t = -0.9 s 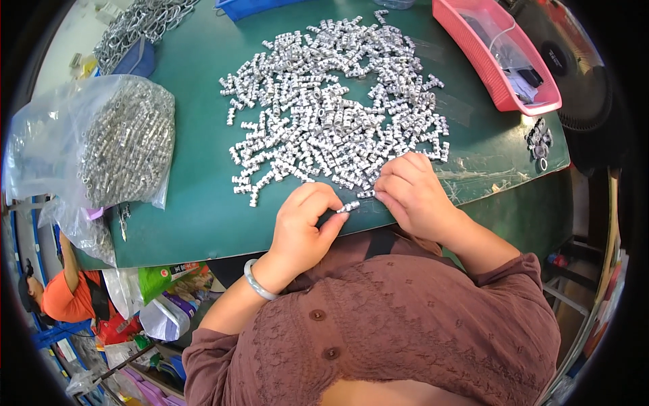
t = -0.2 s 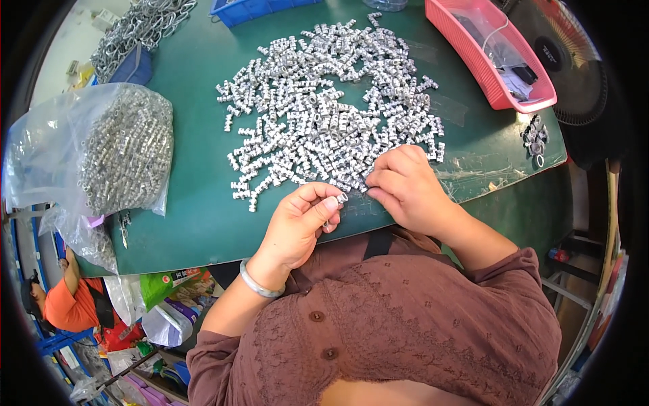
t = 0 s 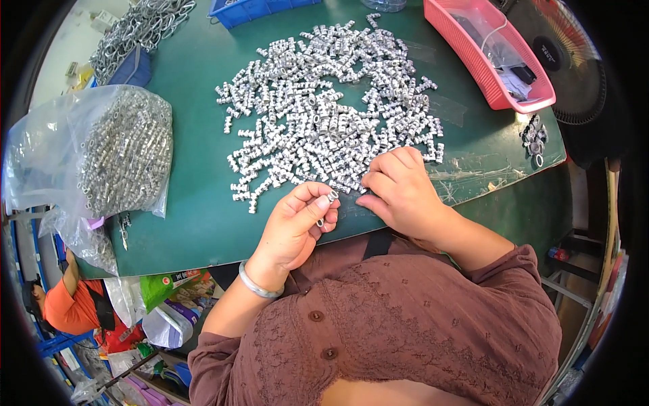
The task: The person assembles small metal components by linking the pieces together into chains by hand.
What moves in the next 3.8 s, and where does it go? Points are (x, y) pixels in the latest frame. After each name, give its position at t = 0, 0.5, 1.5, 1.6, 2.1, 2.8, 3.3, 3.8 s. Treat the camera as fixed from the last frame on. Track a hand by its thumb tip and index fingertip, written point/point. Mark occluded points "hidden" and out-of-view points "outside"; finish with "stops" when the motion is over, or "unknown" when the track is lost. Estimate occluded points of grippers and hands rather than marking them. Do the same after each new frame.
bunch of small silver metal pieces: (327, 207) (323, 221) (297, 219) (291, 207) (292, 212) (293, 219) (305, 207) (296, 216)
small ribbed silver metal piece: hidden hidden (333, 194) (332, 195) (336, 196) (305, 203) hidden hidden
small ribbed silver metal piece: hidden hidden hidden hidden hidden (339, 193) (334, 202) (304, 198)
left hand: (326, 198)/(330, 194) (329, 192)/(336, 194) (298, 191)/(305, 187) (314, 198)/(315, 189) (324, 201)/(324, 190) (301, 201)/(304, 191) (332, 208)/(328, 200) (297, 199)/(301, 193)
right hand: (367, 199)/(370, 189) (368, 196)/(368, 186) (346, 204)/(353, 197) (347, 203)/(353, 197) (356, 198)/(352, 183) (355, 197)/(354, 191) (346, 207)/(344, 195) (357, 191)/(351, 180)

